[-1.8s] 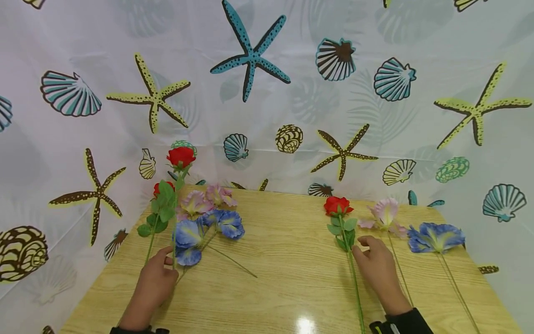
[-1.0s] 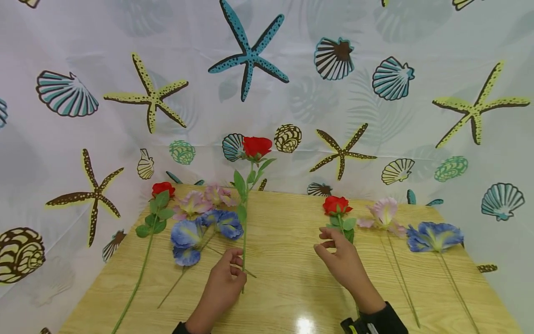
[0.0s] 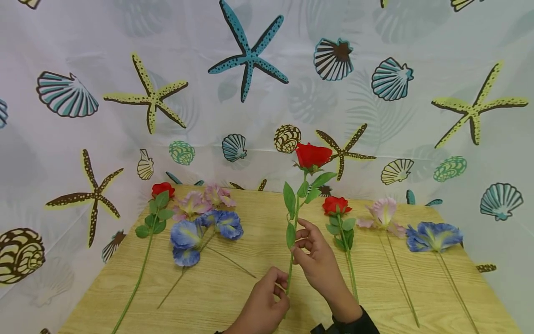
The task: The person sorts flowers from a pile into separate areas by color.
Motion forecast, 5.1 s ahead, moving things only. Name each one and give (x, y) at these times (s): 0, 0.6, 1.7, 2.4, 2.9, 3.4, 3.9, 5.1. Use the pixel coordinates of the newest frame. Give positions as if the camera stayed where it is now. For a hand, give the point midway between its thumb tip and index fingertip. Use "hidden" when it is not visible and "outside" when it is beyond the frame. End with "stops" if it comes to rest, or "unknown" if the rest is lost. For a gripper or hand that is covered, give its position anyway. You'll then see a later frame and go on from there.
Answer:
red rose with leafy stem: (297, 209) (305, 213) (347, 228) (348, 230) stops
blue iris flower: (189, 233) (189, 233) (189, 233) (188, 232) (204, 224) (217, 217) (244, 213) (285, 222)
left hand: (290, 281) (290, 273) (226, 255) (222, 257) (215, 248) (223, 247) (246, 248) (288, 271)
right hand: (294, 229) (304, 231) (349, 242) (347, 245) (348, 249) (359, 240) (336, 230) (283, 242)

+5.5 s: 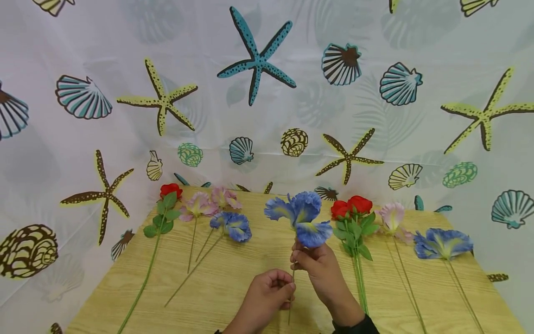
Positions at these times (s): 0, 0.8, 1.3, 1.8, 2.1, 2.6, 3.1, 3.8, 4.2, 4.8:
blue iris flower: (297, 224) (357, 223) (437, 223) (459, 236) (453, 245) (440, 247) (430, 252) (416, 250) stops
blue iris flower: (232, 228) (232, 228) (232, 228) (232, 228) (232, 228) (234, 228) (247, 213) (255, 191) (267, 188) (280, 186)
left hand: (295, 278) (250, 266) (213, 265) (203, 266) (203, 267) (207, 271) (226, 264) (258, 252) (274, 252) (287, 258)
right hand: (294, 244) (360, 240) (433, 238) (462, 252) (461, 261) (447, 264) (439, 268) (413, 233) (365, 222) (328, 220)

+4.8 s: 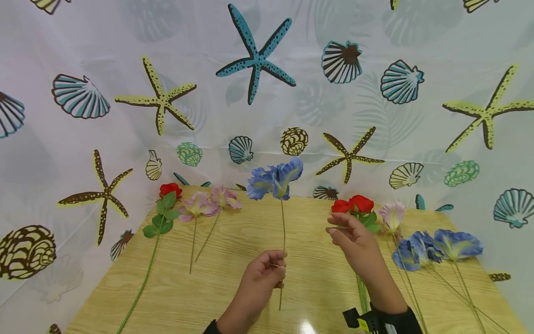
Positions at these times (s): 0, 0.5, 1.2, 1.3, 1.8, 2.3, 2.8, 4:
blue iris flower: (279, 186) (304, 196) (315, 205) (318, 205) (318, 208) (337, 210) (381, 213) (433, 235)
left hand: (287, 258) (300, 268) (304, 276) (304, 276) (305, 275) (271, 261) (232, 253) (201, 246)
right hand: (328, 220) (304, 225) (307, 234) (308, 235) (311, 236) (336, 236) (383, 236) (443, 258)

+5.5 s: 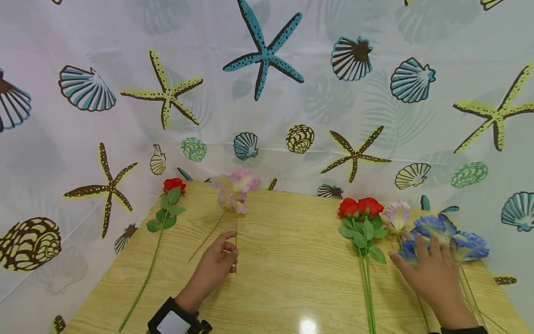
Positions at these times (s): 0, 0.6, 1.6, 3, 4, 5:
pink iris flower: (237, 188) (276, 193) (315, 211) (419, 214) (406, 223) (407, 223)
left hand: (240, 238) (273, 253) (300, 274) (205, 242) (162, 262) (159, 260)
right hand: (399, 240) (335, 234) (305, 233) (416, 236) (405, 247) (415, 242)

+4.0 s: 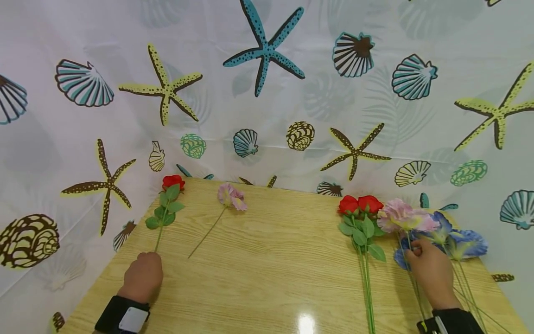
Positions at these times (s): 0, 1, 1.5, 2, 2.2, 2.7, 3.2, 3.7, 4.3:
red rose with leafy stem: (162, 222) (167, 218) (193, 208) (232, 206) (252, 204) (277, 204) (297, 211) (307, 212) (353, 213)
left hand: (162, 260) (158, 257) (188, 252) (230, 259) (247, 261) (279, 274) (293, 289) (295, 279) (256, 257)
right hand: (404, 244) (414, 240) (405, 235) (361, 233) (342, 233) (313, 233) (294, 249) (302, 246) (352, 233)

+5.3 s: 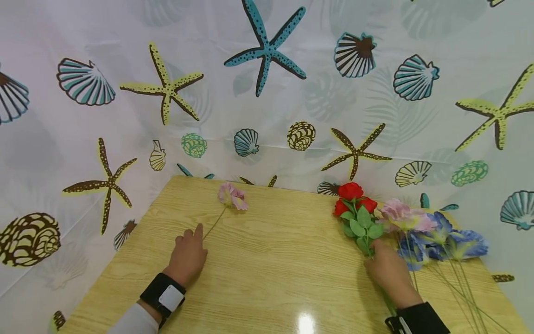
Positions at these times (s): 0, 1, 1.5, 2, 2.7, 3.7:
pink iris flower: (230, 199) (225, 199) (237, 189) (257, 178) (306, 199) hidden
left hand: (208, 233) (209, 241) (225, 240) (255, 248) (295, 285) unknown
right hand: (366, 250) (368, 233) (354, 230) (319, 225) (301, 234) unknown

